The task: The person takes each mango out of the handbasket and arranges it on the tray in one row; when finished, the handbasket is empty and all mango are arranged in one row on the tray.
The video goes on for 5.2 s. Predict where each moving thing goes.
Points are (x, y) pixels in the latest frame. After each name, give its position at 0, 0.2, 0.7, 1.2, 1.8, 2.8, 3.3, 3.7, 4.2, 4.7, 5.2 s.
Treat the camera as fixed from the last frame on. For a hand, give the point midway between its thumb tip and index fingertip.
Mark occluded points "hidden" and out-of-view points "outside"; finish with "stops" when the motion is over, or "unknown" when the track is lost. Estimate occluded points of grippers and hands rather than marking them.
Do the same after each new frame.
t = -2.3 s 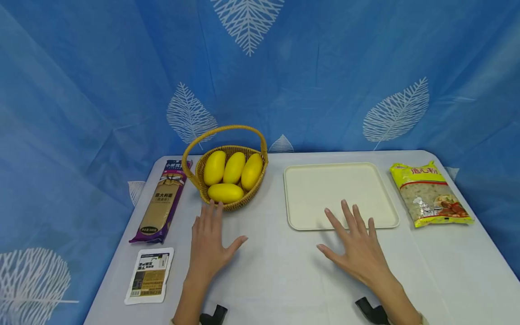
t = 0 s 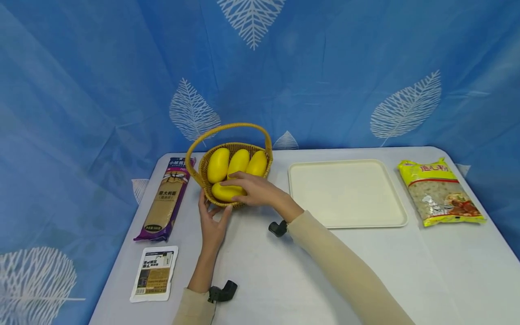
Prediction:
yellow mango: (228, 191) (228, 192) (228, 191) (227, 188) (232, 175) (289, 173) (312, 180) (311, 181) (307, 183) stops
right hand: (226, 194) (226, 194) (227, 196) (228, 193) (232, 181) (290, 181) (311, 184) (309, 184) (304, 185) (301, 187) (291, 178)

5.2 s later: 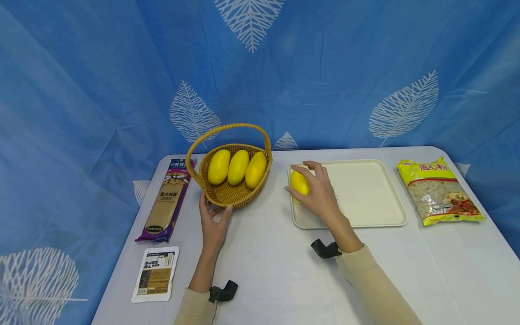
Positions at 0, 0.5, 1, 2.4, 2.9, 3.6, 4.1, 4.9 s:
yellow mango: (256, 170) (256, 170) (254, 170) (251, 173) (251, 171) (252, 168) (253, 164) (277, 163)
right hand: (291, 178) (253, 172) (247, 172) (246, 177) (246, 176) (248, 173) (250, 169) (277, 172)

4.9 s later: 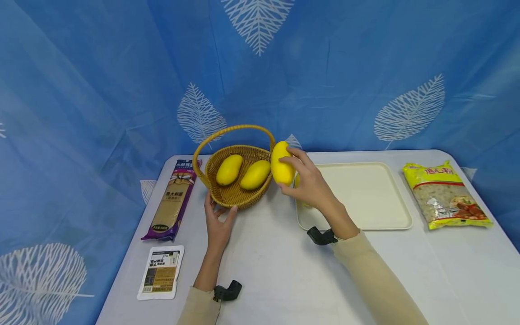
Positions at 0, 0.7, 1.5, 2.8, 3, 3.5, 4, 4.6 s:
yellow mango: (282, 164) (329, 173) (332, 184) (341, 186) stops
right hand: (282, 173) (331, 181) (335, 191) (336, 186) (327, 180) (282, 175) (256, 177) (246, 177)

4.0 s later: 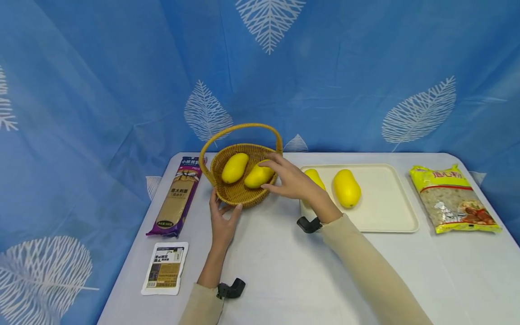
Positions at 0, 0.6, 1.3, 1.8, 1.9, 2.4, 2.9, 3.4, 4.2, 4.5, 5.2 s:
yellow mango: (259, 175) (258, 175) (253, 177) (252, 176) (252, 176) (251, 176) (251, 176) (251, 173) (259, 169) (266, 170) (305, 168)
right hand: (263, 176) (252, 176) (249, 182) (248, 182) (247, 182) (246, 182) (246, 181) (246, 179) (255, 177) (263, 180) (303, 182)

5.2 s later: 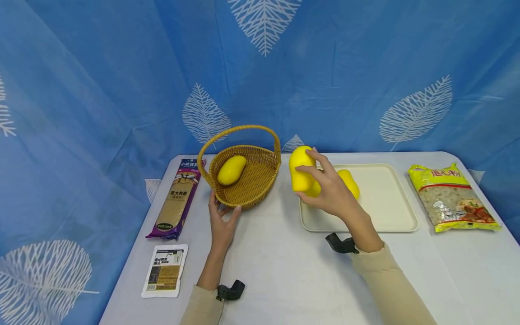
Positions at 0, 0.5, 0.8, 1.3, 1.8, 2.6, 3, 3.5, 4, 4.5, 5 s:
yellow mango: (302, 169) (346, 167) (365, 174) (372, 184) (364, 187) stops
right hand: (300, 182) (345, 180) (364, 185) (370, 193) (362, 195) (360, 192) (345, 184) (293, 187) (267, 189) (251, 178) (237, 174)

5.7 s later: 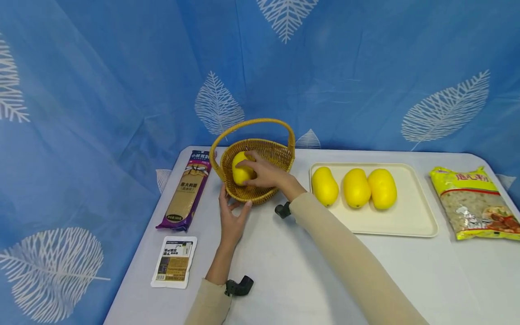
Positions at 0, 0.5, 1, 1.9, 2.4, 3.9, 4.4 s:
yellow mango: (242, 169) (245, 171) (245, 170) (246, 164) (256, 164) (359, 162) (404, 170)
right hand: (240, 175) (241, 179) (242, 178) (244, 173) (255, 174) (359, 174) (403, 181)

